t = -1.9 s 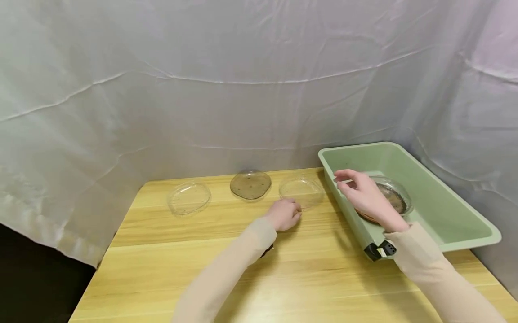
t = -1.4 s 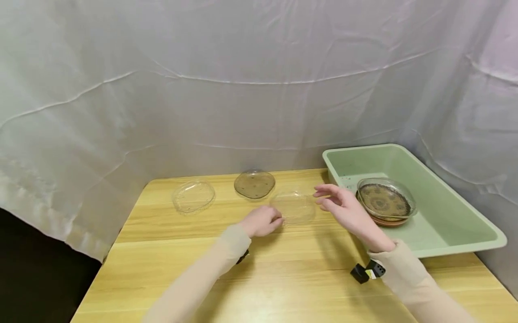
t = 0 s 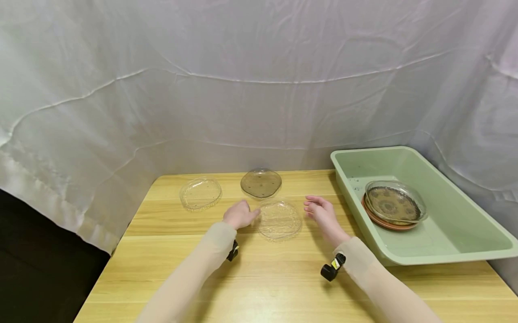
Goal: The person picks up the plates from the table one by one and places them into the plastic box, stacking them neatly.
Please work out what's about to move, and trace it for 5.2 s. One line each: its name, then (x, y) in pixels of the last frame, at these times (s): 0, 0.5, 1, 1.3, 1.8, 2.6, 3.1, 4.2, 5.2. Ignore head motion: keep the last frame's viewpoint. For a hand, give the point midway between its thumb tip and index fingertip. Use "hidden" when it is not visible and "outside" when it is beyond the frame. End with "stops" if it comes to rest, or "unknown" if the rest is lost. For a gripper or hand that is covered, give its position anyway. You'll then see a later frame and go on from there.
clear textured plate: (279, 221) (279, 221) (279, 220) (278, 221) (269, 223) (263, 222) (266, 219) (281, 202) (291, 208)
left hand: (256, 213) (260, 219) (260, 219) (257, 219) (253, 218) (251, 210) (253, 209) (267, 189) (274, 196)

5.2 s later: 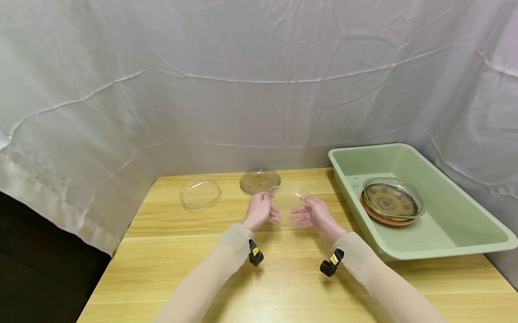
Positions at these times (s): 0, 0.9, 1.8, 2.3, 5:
clear textured plate: (290, 206) (290, 208) (303, 193) (326, 178) (392, 191)
left hand: (272, 195) (270, 193) (277, 188) (295, 184) (369, 217)
right hand: (303, 198) (307, 204) (321, 190) (344, 175) (411, 183)

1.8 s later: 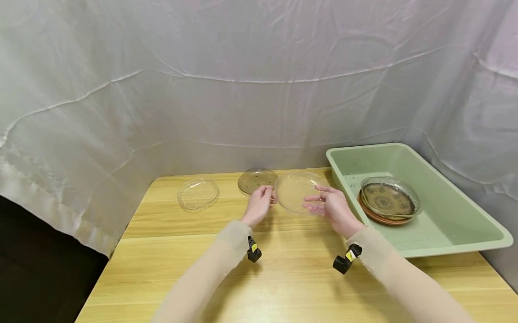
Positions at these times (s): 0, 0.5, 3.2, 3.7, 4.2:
clear textured plate: (301, 193) (324, 178) (390, 190) stops
left hand: (275, 188) (293, 184) (367, 216) unknown
right hand: (319, 190) (342, 174) (407, 182) (413, 186) (419, 183)

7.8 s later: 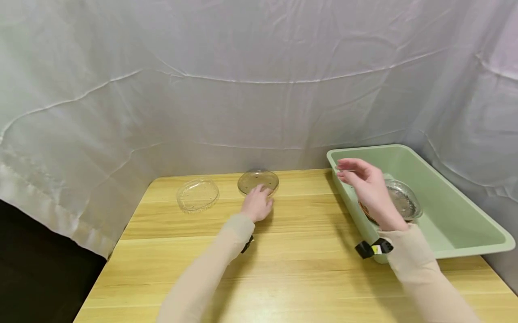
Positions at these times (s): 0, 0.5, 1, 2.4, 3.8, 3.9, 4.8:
smoky brown translucent plate: (258, 182) (258, 182) (258, 183) (270, 212) (269, 213) (269, 212) (259, 211)
left hand: (275, 195) (270, 197) (268, 198) (266, 216) (251, 215) (251, 214) (243, 200)
right hand: (340, 168) (302, 198) (298, 202) stops

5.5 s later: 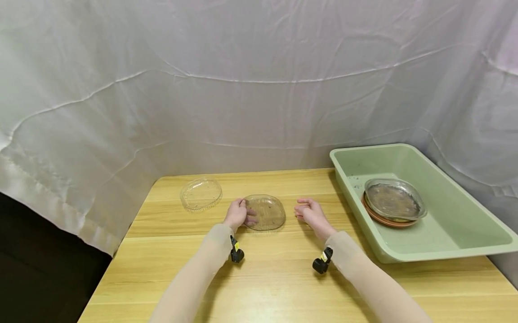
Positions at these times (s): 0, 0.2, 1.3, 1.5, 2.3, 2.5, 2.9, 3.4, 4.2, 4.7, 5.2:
smoky brown translucent plate: (263, 213) (264, 213) (281, 202) (284, 202) (288, 205) (289, 208) (290, 210) (291, 211) (298, 199) (317, 181) (353, 172)
left hand: (249, 202) (250, 201) (265, 188) (267, 188) (273, 192) (274, 194) (275, 196) (271, 197) (270, 188) (286, 186) (314, 187)
right hand: (298, 205) (299, 205) (303, 194) (304, 194) (303, 196) (302, 199) (302, 203) (305, 204) (313, 190) (334, 172) (368, 162)

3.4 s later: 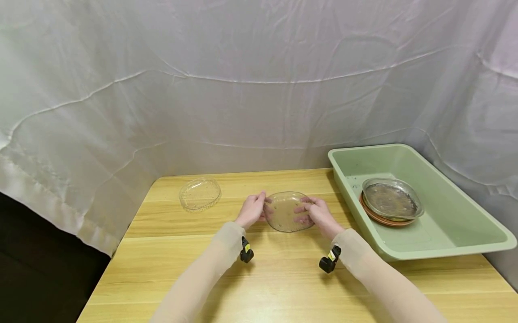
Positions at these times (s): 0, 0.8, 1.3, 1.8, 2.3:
smoky brown translucent plate: (290, 211) (297, 199) (316, 181) (351, 172) (383, 169)
left hand: (270, 197) (269, 188) (284, 186) (312, 186) (346, 196)
right hand: (303, 203) (312, 190) (332, 171) (366, 162) (395, 162)

